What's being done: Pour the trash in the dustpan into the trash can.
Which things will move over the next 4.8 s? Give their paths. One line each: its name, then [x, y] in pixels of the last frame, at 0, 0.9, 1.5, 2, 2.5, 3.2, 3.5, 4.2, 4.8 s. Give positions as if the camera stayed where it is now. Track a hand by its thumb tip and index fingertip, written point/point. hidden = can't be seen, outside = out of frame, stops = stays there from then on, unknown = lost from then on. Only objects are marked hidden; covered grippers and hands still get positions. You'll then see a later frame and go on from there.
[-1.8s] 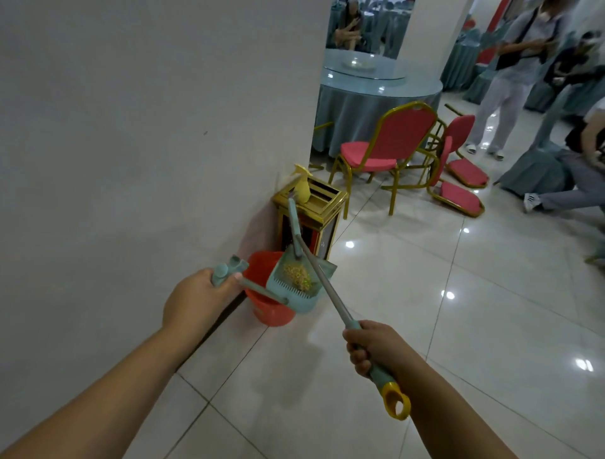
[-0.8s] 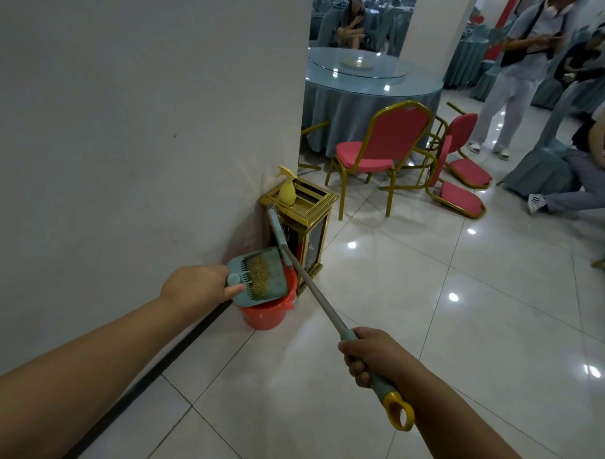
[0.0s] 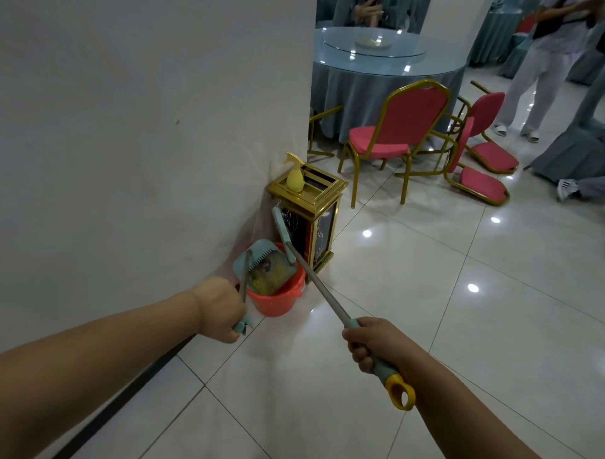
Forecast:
teal long-handled dustpan: [262, 268] [246, 266] [237, 279] [231, 313] [254, 343] [327, 337] [375, 308] [397, 252] [371, 231]
teal broom with yellow handle tip: [323, 291] [313, 297] [308, 293] [297, 275] [308, 303] [359, 313] [390, 289] [396, 233] [391, 203]
left hand: [237, 328]/[220, 317] [214, 350]/[199, 340] [230, 301]/[192, 305] [188, 227]/[168, 268] [227, 238]/[209, 275] [315, 290]/[315, 320] [367, 279]/[367, 299] [391, 239]/[390, 254] [377, 223]/[387, 241]
right hand: [342, 335]/[339, 336] [328, 344]/[325, 345] [320, 338]/[319, 341] [309, 297]/[302, 292] [306, 298]/[303, 292] [378, 311]/[371, 305] [413, 284]/[406, 285] [415, 220]/[418, 223] [406, 185]/[410, 188]

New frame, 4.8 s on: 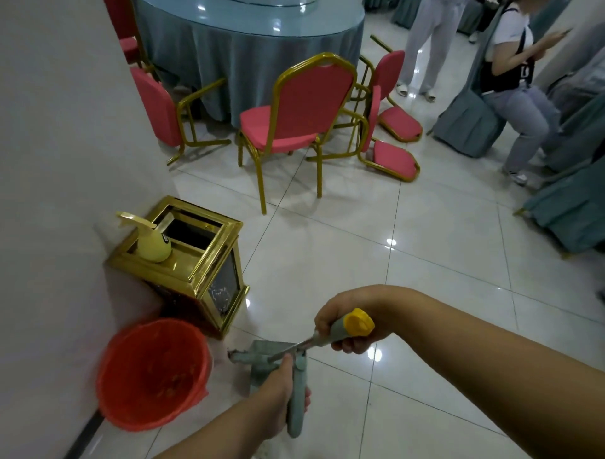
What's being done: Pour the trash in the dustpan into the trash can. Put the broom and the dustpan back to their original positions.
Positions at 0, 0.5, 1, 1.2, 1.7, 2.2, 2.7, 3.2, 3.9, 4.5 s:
teal long-handled dustpan: [279, 369] [292, 358] [289, 346] [282, 346] [276, 353] [287, 346] [327, 358] [272, 352] stops
teal broom with yellow handle tip: [302, 345] [320, 368] [333, 359] [330, 348] [321, 338] [321, 328] [337, 324] [325, 328] [325, 328] hidden
left hand: [287, 351]/[307, 383] [320, 372]/[315, 386] [322, 361]/[323, 367] [320, 351]/[321, 357] [313, 346]/[315, 351] [319, 327]/[324, 337] [317, 307]/[335, 320] [282, 327]/[314, 323] outside unknown
right hand: [322, 337]/[330, 347] [329, 363]/[338, 368] [339, 365]/[348, 371] [341, 347]/[352, 355] [350, 319]/[331, 320] [331, 319]/[315, 308] [353, 310]/[335, 288] [349, 329]/[342, 333] outside unknown

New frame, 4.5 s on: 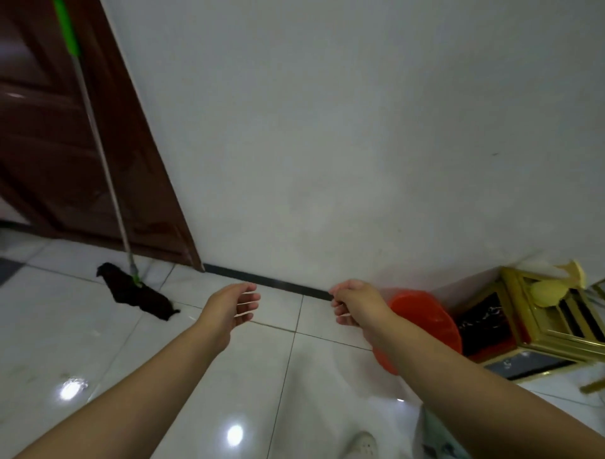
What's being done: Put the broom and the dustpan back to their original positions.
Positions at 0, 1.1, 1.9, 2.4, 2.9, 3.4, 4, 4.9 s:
flat mop with green grip and brown cloth: [102, 161] [102, 161] [102, 161] [106, 146] [59, 147] outside outside [114, 253]
left hand: [246, 289]/[255, 291] [126, 195]/[136, 193] [18, 127]/[28, 123] [20, 130]/[34, 129] [2, 172]/[18, 164] outside outside [90, 282]/[96, 274]
right hand: [335, 295]/[330, 294] [195, 160]/[192, 161] [71, 105]/[84, 105] [69, 99]/[79, 106] [23, 105]/[33, 108] outside outside [89, 224]/[100, 219]

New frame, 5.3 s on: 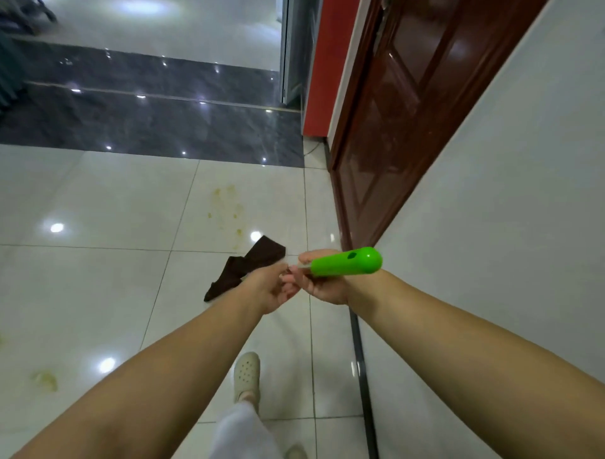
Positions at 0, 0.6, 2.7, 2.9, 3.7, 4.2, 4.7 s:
flat mop with green grip and brown cloth: [295, 270] [281, 303] [225, 149] [234, 151] [261, 117] [250, 97] [242, 69]
left hand: [289, 270]/[294, 271] [282, 298]/[286, 296] [228, 164]/[227, 154] [240, 164]/[245, 161] [259, 127]/[260, 123] [245, 106]/[250, 105] [236, 79]/[238, 77]
right hand: [295, 263]/[290, 264] [280, 304]/[277, 302] [224, 146]/[220, 135] [231, 142]/[229, 131] [261, 107]/[261, 99] [249, 85]/[249, 76] [240, 51]/[237, 54]

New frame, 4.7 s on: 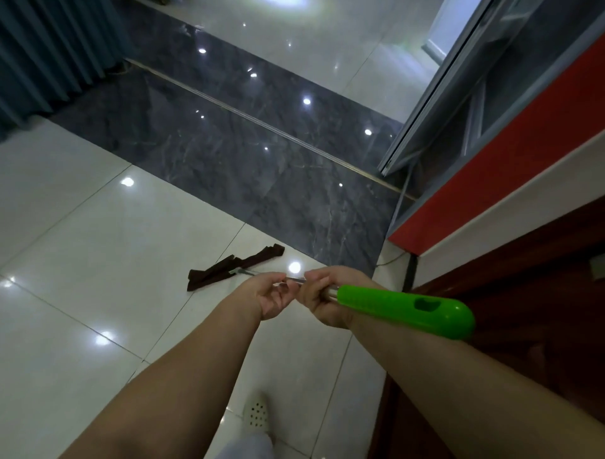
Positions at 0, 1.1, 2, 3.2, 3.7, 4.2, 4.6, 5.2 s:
flat mop with green grip and brown cloth: [302, 282] [398, 220] [363, 159] [298, 98] [322, 73] [348, 88] [319, 116] [334, 82]
left hand: [287, 277]/[292, 281] [368, 232]/[377, 232] [334, 179]/[345, 175] [283, 131]/[287, 124] [307, 104]/[312, 97] [326, 137]/[325, 133] [334, 153]/[333, 151] [327, 123]/[322, 129]
right hand: [304, 280]/[296, 278] [417, 213]/[432, 205] [381, 144]/[382, 141] [307, 82]/[318, 62] [332, 56]/[344, 31] [347, 95]/[353, 79] [320, 124]/[323, 112] [334, 91]/[336, 76]

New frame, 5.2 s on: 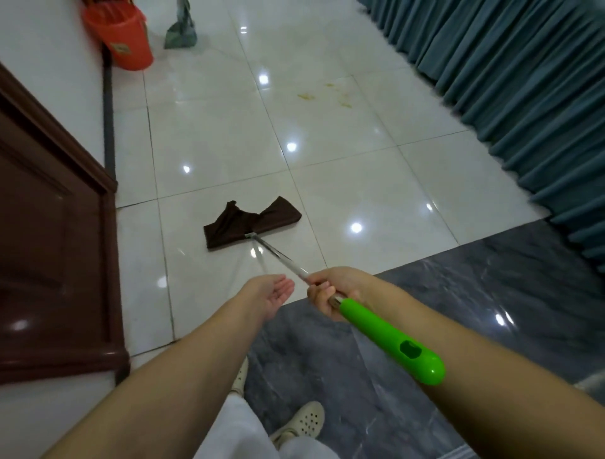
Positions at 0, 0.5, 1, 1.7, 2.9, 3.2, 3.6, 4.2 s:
flat mop with green grip and brown cloth: [312, 281] [364, 327] [428, 347] [387, 302] [276, 112] [284, 95] [310, 70] [320, 41]
left hand: [286, 279]/[290, 281] [345, 314]/[349, 315] [405, 329]/[408, 332] [366, 287]/[369, 289] [280, 121]/[282, 121] [287, 103]/[289, 102] [296, 82]/[300, 87] [292, 61]/[296, 68]
right hand: [303, 282]/[317, 285] [366, 347]/[381, 354] [438, 366]/[459, 382] [390, 304]/[409, 309] [272, 102]/[268, 95] [281, 89]/[282, 81] [309, 70]/[314, 69] [317, 46]/[323, 39]

